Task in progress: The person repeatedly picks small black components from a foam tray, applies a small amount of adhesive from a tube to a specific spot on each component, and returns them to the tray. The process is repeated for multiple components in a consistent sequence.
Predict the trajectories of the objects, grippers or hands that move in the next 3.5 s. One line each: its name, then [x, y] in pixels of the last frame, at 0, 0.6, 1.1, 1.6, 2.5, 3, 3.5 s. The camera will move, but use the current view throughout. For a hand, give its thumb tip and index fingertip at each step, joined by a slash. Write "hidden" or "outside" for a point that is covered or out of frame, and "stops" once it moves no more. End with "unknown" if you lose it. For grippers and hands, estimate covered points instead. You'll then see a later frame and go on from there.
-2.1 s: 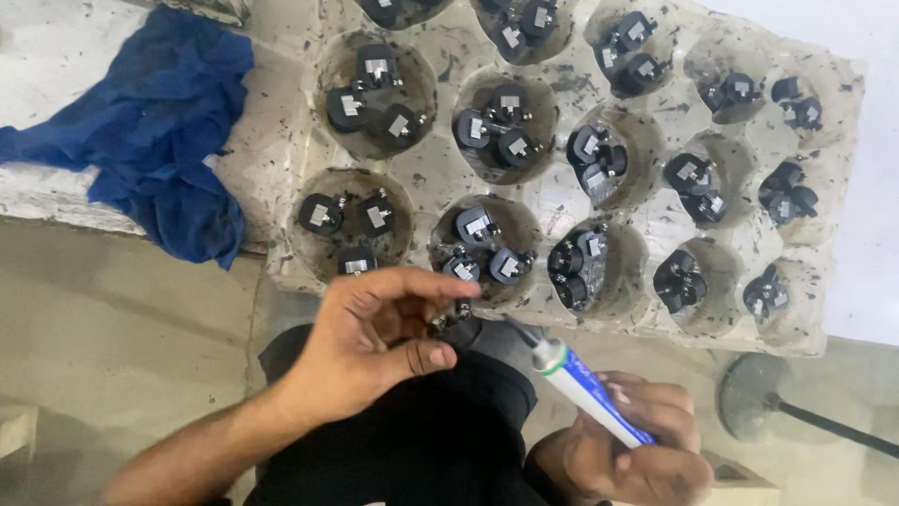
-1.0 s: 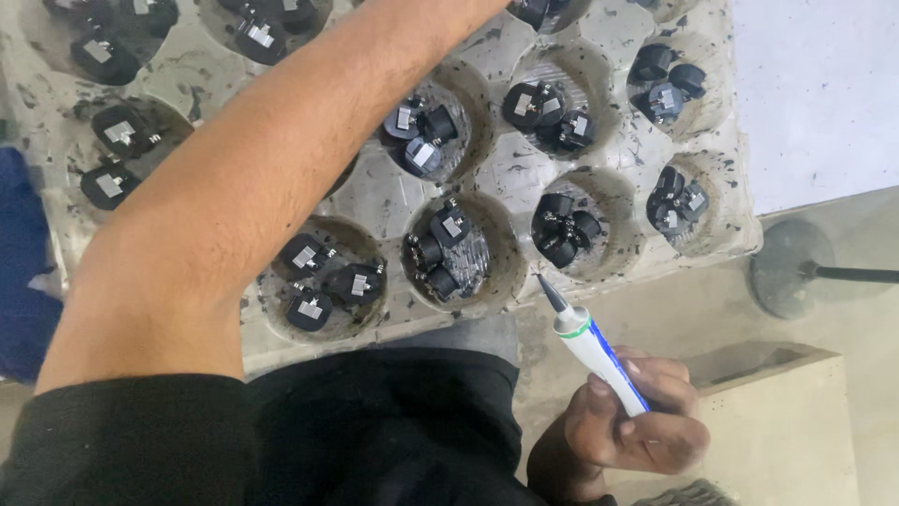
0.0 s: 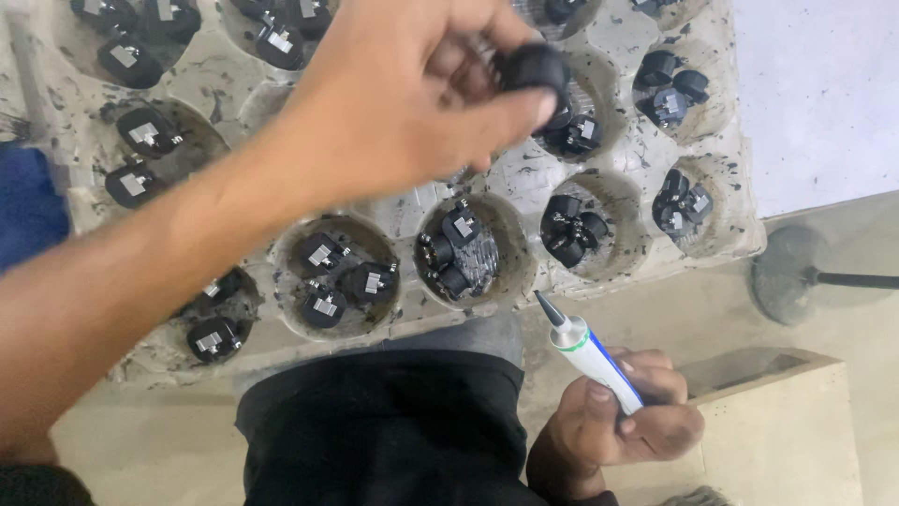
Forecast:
white and blue adhesive tube: [593, 360] [537, 366] [489, 364] [464, 365] [466, 374] [498, 378] [478, 377]
small black component with label: [534, 76] [323, 323] [285, 331] [279, 338] [283, 343] [304, 363] [317, 368]
left hand: [511, 121]/[500, 71] [362, 350]/[329, 305] [338, 339]/[311, 290] [325, 347]/[302, 291] [325, 356]/[305, 293] [341, 377]/[338, 305] [344, 387]/[356, 315]
right hand: [609, 382]/[644, 410] [549, 364]/[597, 388] [509, 355]/[546, 396] [483, 357]/[518, 405] [481, 372]/[521, 419] [515, 369]/[552, 412] [493, 367]/[526, 418]

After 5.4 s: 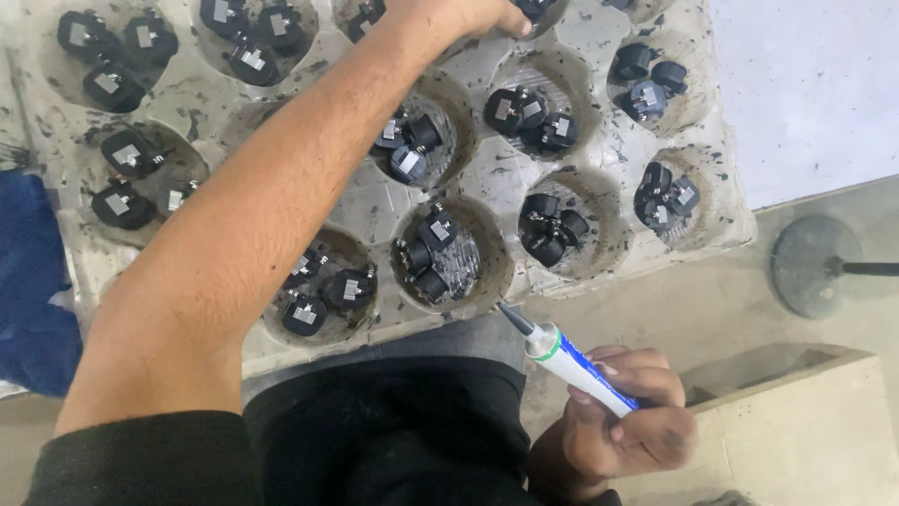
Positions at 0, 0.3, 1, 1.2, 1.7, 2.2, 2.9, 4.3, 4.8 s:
white and blue adhesive tube: [575, 367] [570, 358] [652, 370] [610, 355] [463, 377] [449, 365] [435, 376] [482, 379] [468, 377]
small black component with label: [531, 8] [507, 4] stops
small black component with label: [421, 134] [421, 134] [445, 111] [389, 231] [307, 340] [288, 336] [299, 335] [335, 368] [339, 358]
left hand: [525, 34]/[492, 19] [512, 25]/[485, 8] [469, 138]/[460, 72] [396, 272]/[389, 222] [350, 349]/[299, 309] [305, 346]/[277, 306] [306, 358]/[285, 301] [330, 398]/[332, 327] [334, 389]/[341, 324]
right hand: [586, 378]/[624, 415] [583, 369]/[618, 407] [648, 389]/[665, 414] [614, 372]/[634, 396] [476, 370]/[525, 411] [466, 357]/[502, 405] [452, 366]/[488, 421] [497, 370]/[537, 420] [482, 370]/[519, 417]

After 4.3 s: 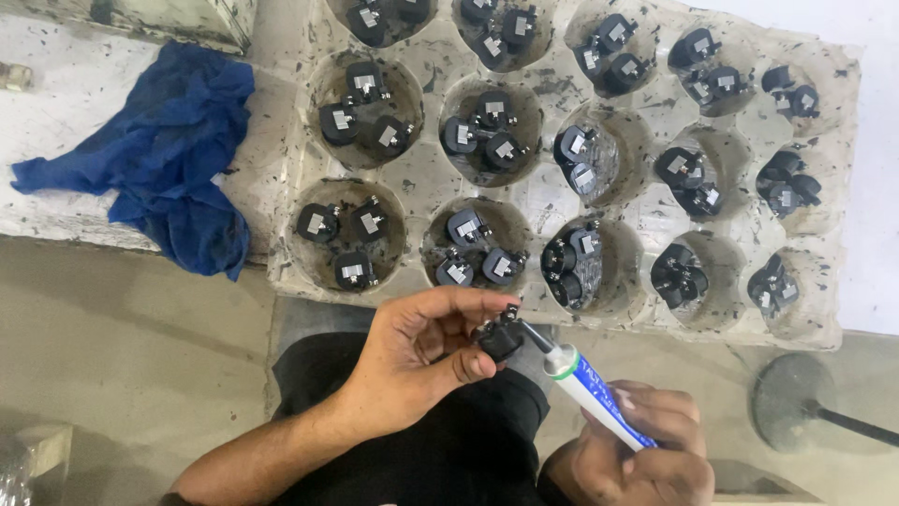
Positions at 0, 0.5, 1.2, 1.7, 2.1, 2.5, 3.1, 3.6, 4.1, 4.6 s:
white and blue adhesive tube: [593, 394] [583, 387] [585, 381] [675, 417] [662, 396] [650, 380] [648, 383] [562, 372] [552, 370] [557, 377]
small black component with label: [500, 337] [497, 330] [493, 324] [613, 164] [617, 180] stops
small black component with label: [573, 143] [573, 143] [573, 143] [573, 143] [570, 158] [566, 178] [558, 218] [464, 294] [456, 287] [461, 294]
left hand: [491, 361]/[506, 302] [488, 355]/[504, 302] [485, 340]/[504, 296] [598, 188]/[610, 148] [600, 197]/[609, 163] [548, 165]/[583, 153] [542, 258]/[573, 229] [471, 316]/[465, 265] [456, 308]/[463, 252] [460, 320]/[470, 259]
right hand: [613, 390]/[641, 445] [599, 385]/[628, 437] [599, 386]/[644, 441] [685, 430]/[719, 476] [667, 406]/[700, 451] [658, 393]/[681, 438] [653, 396]/[677, 425] [577, 371]/[614, 415] [566, 383]/[600, 421] [576, 371]/[604, 426]

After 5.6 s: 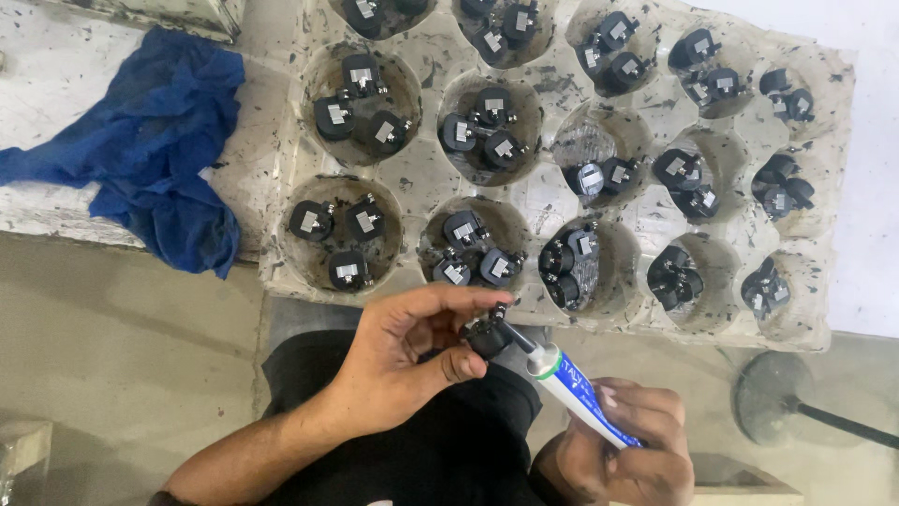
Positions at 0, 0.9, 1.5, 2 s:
white and blue adhesive tube: [576, 392] [565, 383] [673, 409] [683, 415]
small black component with label: [487, 336] [475, 326] [493, 211] [610, 121]
left hand: [485, 363]/[500, 297] [459, 348]/[482, 300] [490, 246]/[499, 180] [586, 137]/[622, 102]
right hand: [595, 387]/[620, 438] [583, 384]/[608, 436] [686, 432]/[709, 467] [690, 434]/[709, 470]

